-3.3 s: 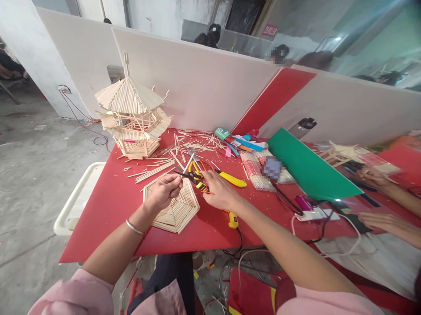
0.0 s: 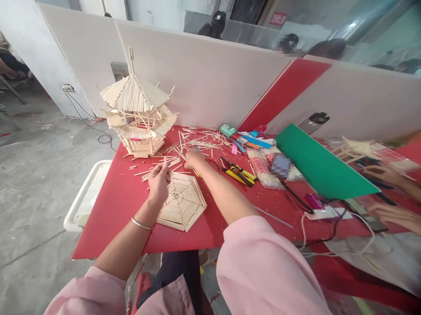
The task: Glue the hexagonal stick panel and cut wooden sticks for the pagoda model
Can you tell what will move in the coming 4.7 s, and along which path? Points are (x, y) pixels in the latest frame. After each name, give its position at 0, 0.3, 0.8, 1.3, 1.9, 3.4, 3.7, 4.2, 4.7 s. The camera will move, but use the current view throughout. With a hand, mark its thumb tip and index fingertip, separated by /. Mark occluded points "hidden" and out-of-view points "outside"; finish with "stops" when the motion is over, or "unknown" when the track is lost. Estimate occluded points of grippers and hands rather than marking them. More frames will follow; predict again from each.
hexagonal stick panel: (178, 199) (178, 199) (178, 199) (178, 199) (176, 200) (147, 200) stops
short wooden stick: (164, 162) (166, 162) (170, 179) (172, 211) hidden (207, 209) (205, 210) (204, 213) (198, 208)
long wooden stick: (182, 144) (198, 156) (267, 242) (320, 293) (209, 252) (218, 205) (209, 205) (207, 205) (198, 192)
long wooden stick: hidden (200, 157) (262, 229) (301, 259) (211, 232) (211, 200) (201, 200) (201, 199) (187, 186)
left hand: (170, 160)/(168, 167) (170, 160)/(170, 165) (173, 182)/(172, 187) (172, 216)/(173, 214) (175, 219)/(178, 220) (212, 214)/(211, 211) (209, 215)/(210, 212) (209, 220)/(209, 213) (204, 213)/(205, 209)
right hand: (186, 167)/(185, 160) (202, 166)/(203, 172) (266, 258)/(252, 253) outside/(280, 289) (208, 267)/(200, 259) (210, 218)/(202, 217) (208, 217)/(199, 213) (206, 218)/(197, 216) (203, 200)/(202, 209)

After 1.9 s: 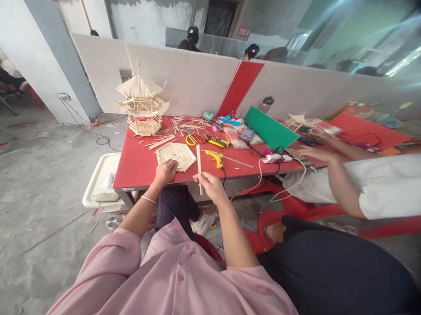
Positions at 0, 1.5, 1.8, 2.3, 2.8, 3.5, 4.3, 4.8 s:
hexagonal stick panel: (176, 157) (156, 160) stops
long wooden stick: (199, 169) (203, 151) (197, 151) (196, 151) (190, 148) (192, 151) (197, 154) (198, 155)
long wooden stick: (201, 169) (203, 153) (197, 154) (196, 153) (185, 149) (192, 147) (191, 152) (191, 152)
left hand: (177, 164)/(179, 166) (199, 154)/(199, 154) (198, 155)/(199, 156) (198, 156)/(198, 155) (195, 156)/(196, 156) (194, 161)/(195, 162) stops
right hand: (198, 173)/(194, 178) (199, 157)/(194, 160) (198, 157)/(192, 157) (196, 157)/(191, 158) (194, 155)/(194, 161) (192, 153)/(188, 154) (225, 150)/(224, 147) (220, 150)/(221, 140)

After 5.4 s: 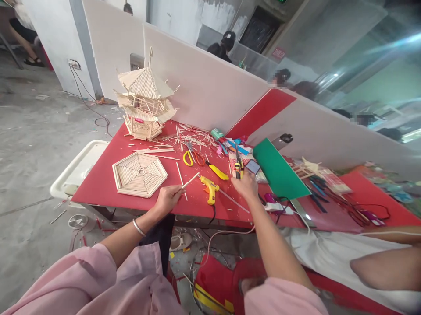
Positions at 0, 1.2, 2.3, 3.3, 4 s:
yellow and black snips: (238, 168) (204, 200) (216, 200) (213, 205) (211, 204)
long wooden stick: (189, 181) (192, 180) (214, 181) (210, 189) (199, 180)
left hand: (184, 190)/(186, 193) (185, 190)/(183, 195) (207, 187)/(198, 196) (204, 198)/(196, 199) (198, 186)/(189, 192)
right hand: (234, 178)/(242, 170) (209, 217)/(213, 192) (222, 219)/(217, 192) (220, 223)/(211, 193) (217, 224)/(205, 197)

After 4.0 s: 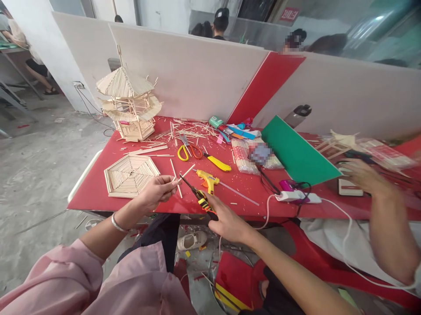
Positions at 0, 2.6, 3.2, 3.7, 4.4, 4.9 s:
yellow and black snips: (203, 200) (217, 206) (210, 198) (215, 191) (210, 189) (207, 187)
long wooden stick: (184, 175) hidden (183, 169) (191, 165) stops
left hand: (181, 182)/(175, 189) (172, 175)/(171, 175) (179, 178)/(184, 176) (190, 178)/(191, 180) (195, 177)/(189, 183) (195, 175)/(187, 183)
right hand: (212, 221)/(199, 193) (232, 227)/(224, 203) (222, 217)/(218, 190) (228, 213)/(225, 187) (220, 209)/(219, 183) (217, 206)/(217, 180)

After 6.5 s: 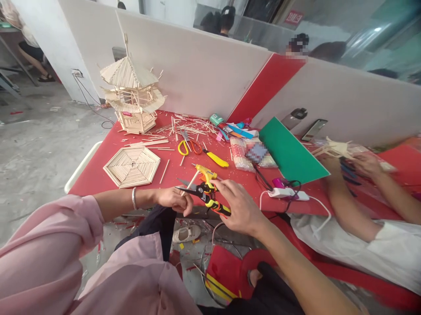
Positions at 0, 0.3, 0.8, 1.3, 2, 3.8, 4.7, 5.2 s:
yellow and black snips: (207, 196) (207, 197) (207, 209) (204, 196) (204, 186) (204, 183) (210, 198) (215, 207)
long wooden stick: (191, 182) (191, 184) (187, 196) (190, 176) (188, 164) (185, 159) stops
long wooden stick: (164, 171) (164, 171) (164, 171) (164, 171) (164, 171) (164, 171) (163, 162) (161, 160)
left hand: (186, 210)/(183, 216) (179, 220)/(176, 227) (172, 239)/(161, 248) (178, 194)/(180, 201) (174, 177)/(179, 183) (157, 160)/(161, 157) (158, 170)/(160, 171) (154, 162)/(153, 168)
right hand: (223, 209)/(209, 181) (221, 212)/(205, 181) (220, 222)/(201, 191) (213, 213)/(204, 180) (209, 208)/(208, 174) (207, 199)/(201, 190) (222, 213)/(216, 191) (223, 227)/(214, 201)

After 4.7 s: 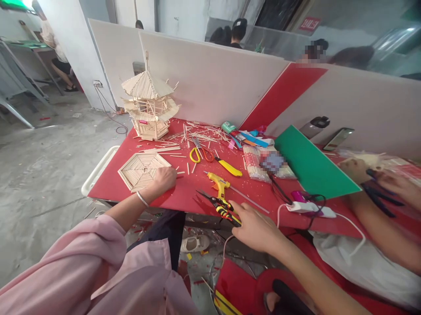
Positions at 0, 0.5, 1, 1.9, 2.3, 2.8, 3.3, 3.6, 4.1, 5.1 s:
yellow and black snips: (223, 208) (229, 218) (222, 223) (223, 217) (223, 210) (222, 202) (223, 199) (226, 194) (235, 198) (231, 202)
long wooden stick: (194, 167) (194, 167) (194, 167) (194, 167) (194, 167) (195, 167) (195, 165) (208, 172) (197, 171) (197, 165)
left hand: (170, 176)/(172, 178) (168, 168)/(166, 175) unknown
right hand: (237, 225)/(229, 201) (238, 241)/(227, 212) (226, 243)/(218, 226) (225, 238)/(214, 216) (225, 230)/(217, 206) (223, 220)/(220, 195) (223, 217)/(222, 192) (228, 213)/(229, 188) (240, 222)/(228, 209) (233, 226)/(228, 220)

